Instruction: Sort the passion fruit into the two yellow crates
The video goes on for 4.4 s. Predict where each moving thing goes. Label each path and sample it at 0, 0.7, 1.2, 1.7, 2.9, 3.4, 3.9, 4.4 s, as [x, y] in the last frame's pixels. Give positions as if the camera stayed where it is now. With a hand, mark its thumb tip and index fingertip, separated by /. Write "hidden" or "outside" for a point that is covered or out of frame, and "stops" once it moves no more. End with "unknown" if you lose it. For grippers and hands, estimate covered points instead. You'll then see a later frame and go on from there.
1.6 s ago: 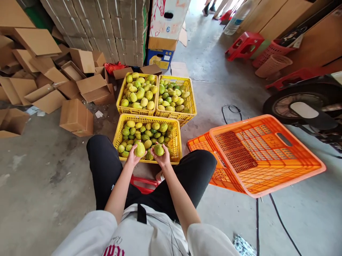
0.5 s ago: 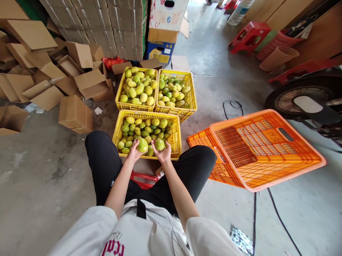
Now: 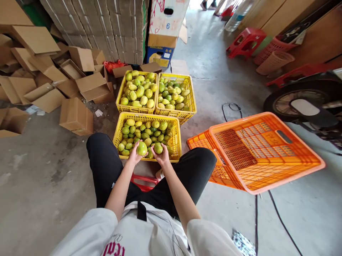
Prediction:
left hand: [139, 142]/[140, 141] [136, 143]/[139, 140] [138, 141]/[139, 139] [141, 142]/[140, 140] [134, 142]/[135, 141] stops

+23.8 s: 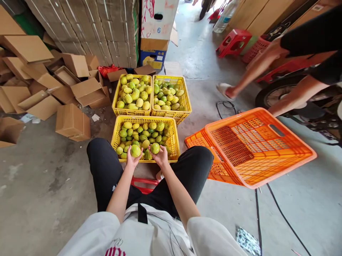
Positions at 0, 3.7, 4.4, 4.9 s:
large yellow-green passion fruit: [135, 151] [121, 115] [123, 105] [123, 105]
left hand: [130, 146]/[136, 144] [122, 109]/[119, 112] [127, 112]/[123, 107] [131, 156]/[131, 147]
right hand: [158, 145]/[156, 144] [147, 160]/[147, 162] [146, 162]/[147, 164] [146, 159]/[146, 161]

